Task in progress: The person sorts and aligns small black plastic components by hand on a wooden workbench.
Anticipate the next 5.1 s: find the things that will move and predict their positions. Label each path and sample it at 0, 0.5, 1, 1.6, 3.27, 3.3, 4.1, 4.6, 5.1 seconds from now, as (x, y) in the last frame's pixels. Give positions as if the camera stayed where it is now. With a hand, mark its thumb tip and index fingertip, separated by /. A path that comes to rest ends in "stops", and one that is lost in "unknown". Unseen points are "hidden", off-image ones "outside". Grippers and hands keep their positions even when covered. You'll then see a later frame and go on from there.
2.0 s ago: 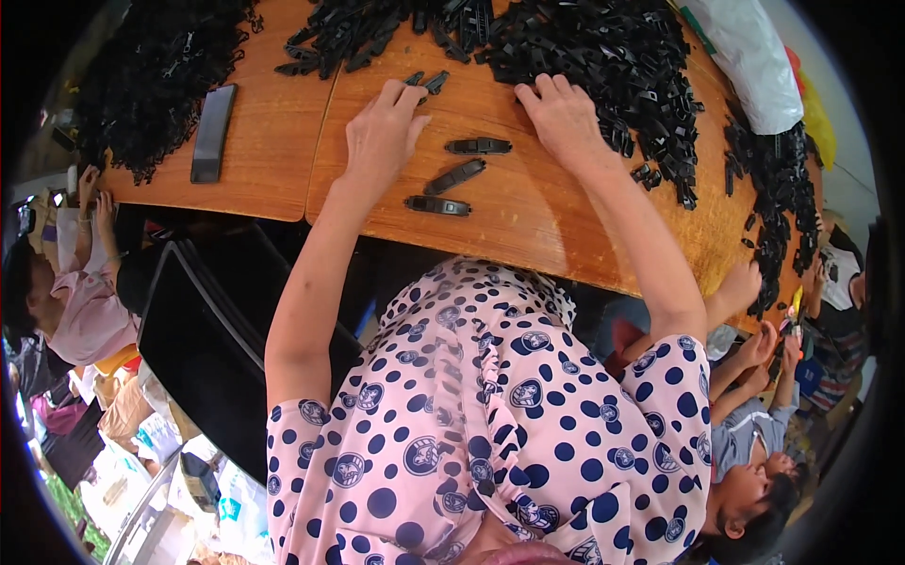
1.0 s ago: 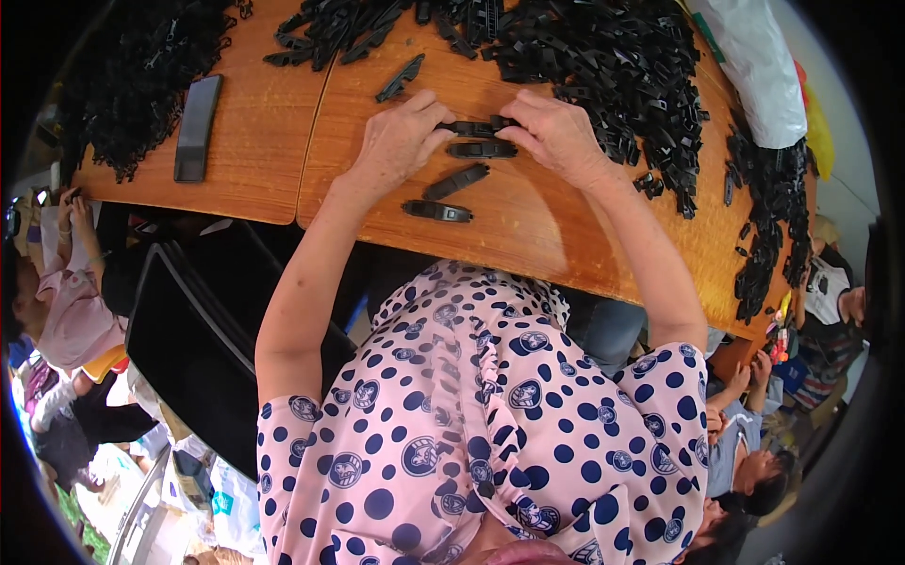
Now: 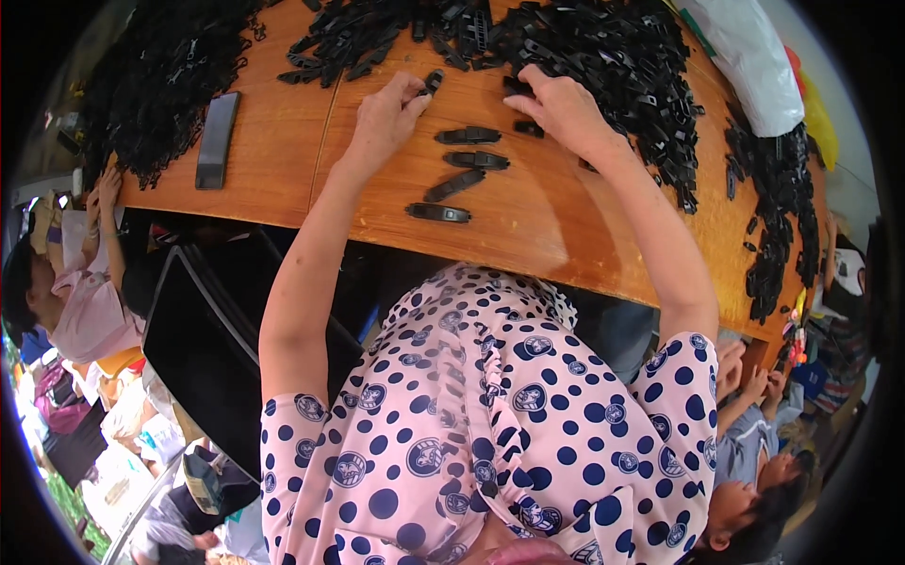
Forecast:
long black plastic clip: (427, 88) (440, 99) (454, 94) (469, 107) (462, 137) (462, 137) (462, 137) hidden hidden
long black plastic clip: hidden hidden hidden hidden (439, 94) (439, 95) (448, 116) hidden hidden
left hand: (422, 99)/(415, 89) (421, 90)/(447, 77) (437, 102)/(437, 85) (453, 117)/(451, 102) (415, 104)/(410, 92) (417, 104)/(412, 92) (426, 166)/(417, 129) (363, 273)/(356, 261) (323, 189)/(309, 170)
right hand: (518, 92)/(528, 77) (536, 143)/(520, 122) (519, 126)/(520, 111) (504, 119)/(506, 105) (478, 87)/(477, 73) (475, 90)/(473, 76) (461, 117)/(462, 101) (322, 227)/(310, 204) (398, 177)/(389, 152)

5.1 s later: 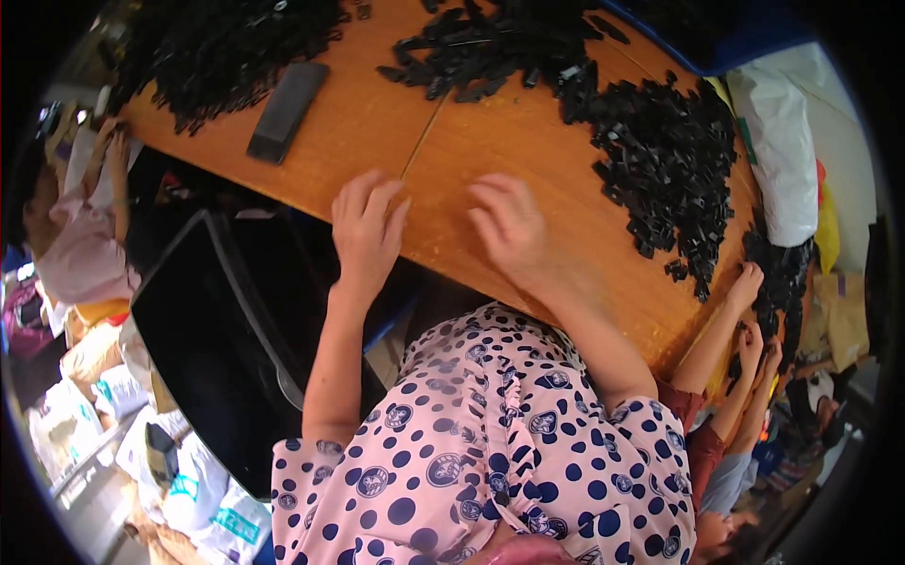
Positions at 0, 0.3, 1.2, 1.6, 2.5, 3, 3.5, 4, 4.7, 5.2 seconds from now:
long black plastic clip: hidden hidden (499, 191) (513, 206) (519, 211) stops
long black plastic clip: hidden hidden hidden hidden hidden (552, 138) (537, 181) (540, 184) (550, 193) (543, 195)
small black plastic cap: hidden hidden hidden hidden (593, 168) (618, 172) (584, 195) (568, 197) hidden hidden
left hand: (399, 205)/(394, 185) (473, 108)/(479, 85) (476, 175)/(496, 162) (481, 198)/(484, 183) (504, 179)/(511, 164) (537, 124)/(547, 121) (520, 164)/(533, 152) (523, 181)/(523, 162) (523, 196)/(519, 184) (542, 130)/(533, 115)
right hand: (476, 217)/(478, 193) (621, 216)/(627, 196) (562, 226)/(568, 215) (555, 221)/(562, 207) (578, 177)/(591, 162) (598, 171)/(611, 160) (578, 204)/(587, 192) (566, 207)/(574, 195) (552, 213)/(565, 207) (595, 209)/(591, 190)

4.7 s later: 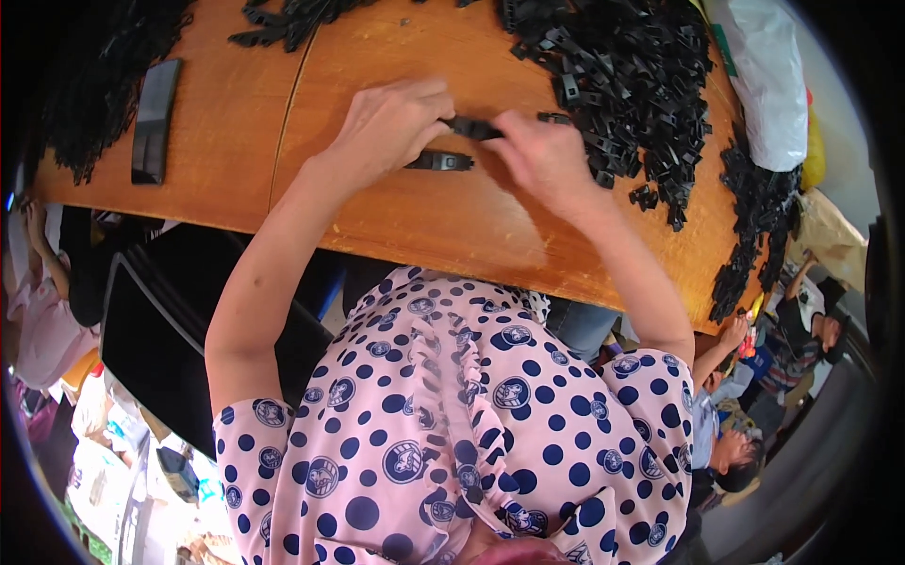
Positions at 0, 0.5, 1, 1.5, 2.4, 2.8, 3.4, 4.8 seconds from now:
long black plastic clip: hidden hidden (463, 38) (412, 63) (481, 108) (450, 174) stops
long black plastic clip: hidden hidden hidden hidden hidden hidden (477, 33) (455, 125)
small black plastic cap: hidden hidden (492, 143) (512, 132) hidden hidden hidden hidden
small black plastic cap: hidden hidden hidden hidden hidden hidden (516, 101) (493, 110)
left hand: (446, 128)/(440, 114) (460, 42)/(447, 25) (457, 45)/(449, 22) (393, 50)/(392, 40) (458, 109)/(454, 93) (474, 57)/(463, 35) (447, 43)/(465, 26) (429, 130)/(430, 114)
right hand: (488, 143)/(503, 134) (546, 130)/(537, 108) (500, 146)/(492, 128) (510, 141)/(517, 126) (501, 124)/(516, 111) (487, 80)/(505, 63) (515, 109)/(522, 94) (494, 123)/(500, 104)

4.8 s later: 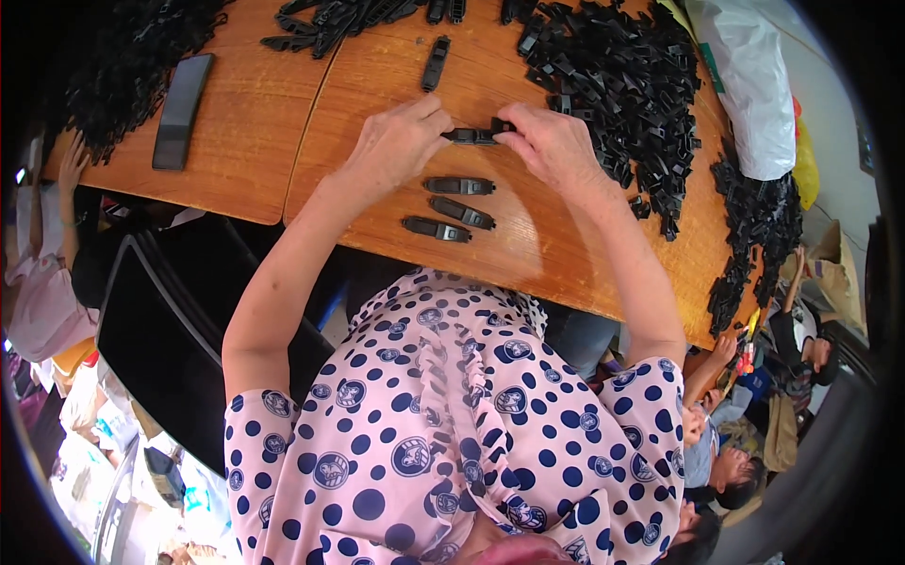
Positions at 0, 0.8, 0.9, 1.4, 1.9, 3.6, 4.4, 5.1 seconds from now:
long black plastic clip: (436, 64) (436, 64) (441, 63) (467, 93) (445, 101) hidden hidden hidden
small black plastic cap: hidden hidden hidden (550, 114) (507, 90) hidden hidden hidden
left hand: (443, 142)/(444, 128) (426, 95)/(450, 82) (424, 66)/(456, 57) (447, 94)/(457, 80) (425, 103)/(426, 83) (431, 214)/(437, 185) (308, 131)/(286, 100) (314, 19)/(292, 11)
right hand: (503, 137)/(509, 120) (556, 110)/(551, 90) (572, 108)/(561, 91) (552, 99)/(563, 102) (499, 97)/(505, 81) (427, 132)/(421, 110) (430, 101)/(437, 76) outside

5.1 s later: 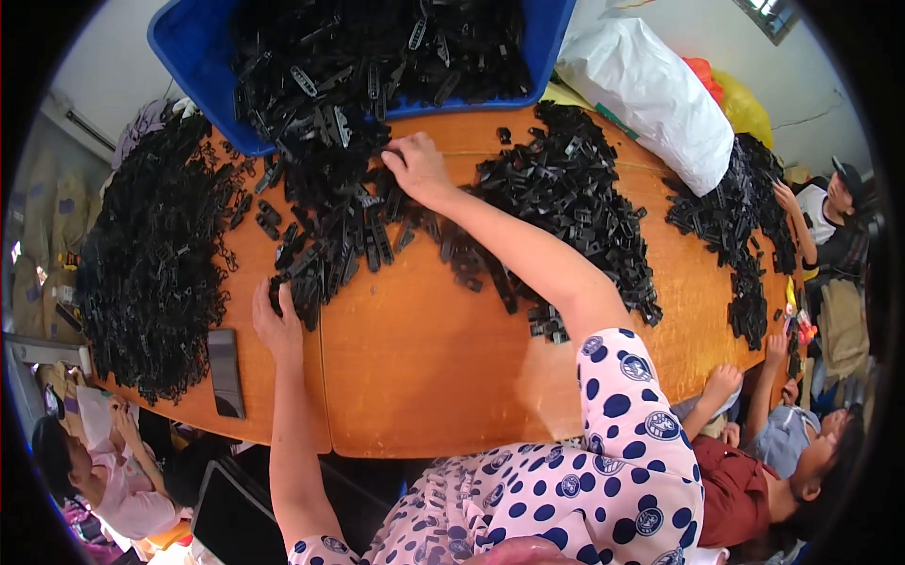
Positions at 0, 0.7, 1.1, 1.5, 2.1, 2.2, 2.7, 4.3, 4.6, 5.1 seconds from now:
long black plastic clip: hidden hidden hidden (439, 354) (439, 354) (439, 354) (440, 353) (476, 392) (472, 403) (465, 414)
left hand: (285, 285)/(267, 278) (292, 298)/(277, 289) (289, 291)/(277, 280) (290, 281)/(280, 266) (289, 331)/(276, 314) (308, 365)/(295, 353) (432, 412)/(434, 407) (444, 419)/(440, 408) (447, 421)/(444, 411) (388, 406)/(376, 398)
right hand: (392, 148)/(402, 140) (489, 28)/(508, 24) (406, 74)/(418, 54) (358, 158)/(367, 127) (460, 260)/(456, 245) (492, 295)/(485, 282) (495, 312)/(495, 304) (494, 415)/(498, 403) (481, 418)/(487, 407) (496, 292)/(486, 282)

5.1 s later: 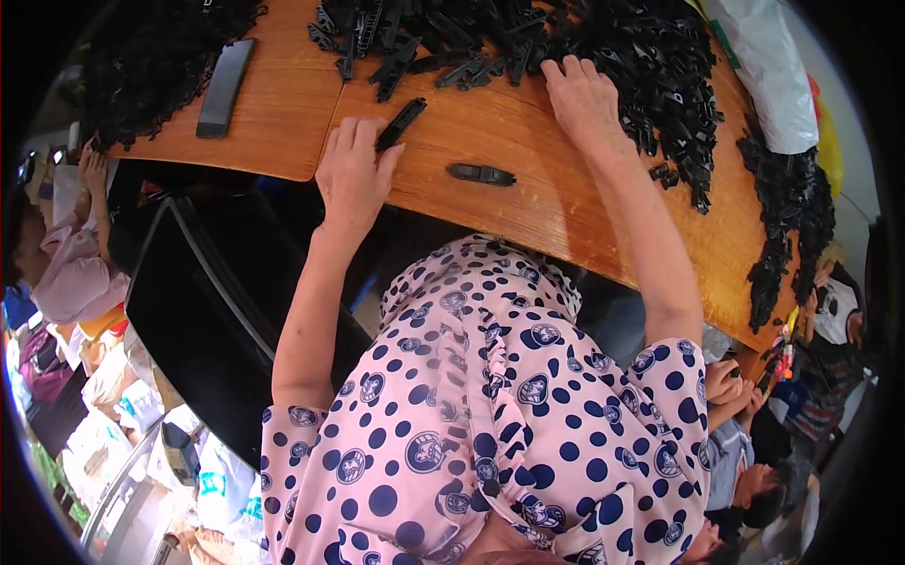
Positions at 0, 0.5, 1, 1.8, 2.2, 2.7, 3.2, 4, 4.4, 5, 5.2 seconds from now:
long black plastic clip: (400, 124) (458, 130) (474, 140) (494, 143) (513, 164) stops
long black plastic clip: hidden hidden hidden hidden (469, 76) (479, 105) (500, 117) (517, 144) (520, 149) (529, 151) (511, 143)
small black plastic cap: hidden hidden hidden hidden hidden hidden (556, 126) (558, 132) (568, 144) hidden hidden
left hand: (396, 145)/(388, 127) (437, 127)/(430, 117) (452, 149)/(451, 133) (469, 149)/(470, 138) (472, 83)/(462, 66) (466, 114)/(456, 105) (480, 116)/(472, 107) (494, 148)/(494, 133) stops
right hand: (556, 81)/(550, 66) (529, 138)/(526, 119) (527, 167)/(524, 144) (493, 157)/(508, 141) (541, 101)/(549, 98) (546, 98)/(552, 88) (555, 129)/(559, 121) (560, 141)/(560, 125) (570, 148)/(573, 131) (550, 164)/(556, 150) (523, 158)/(533, 148)

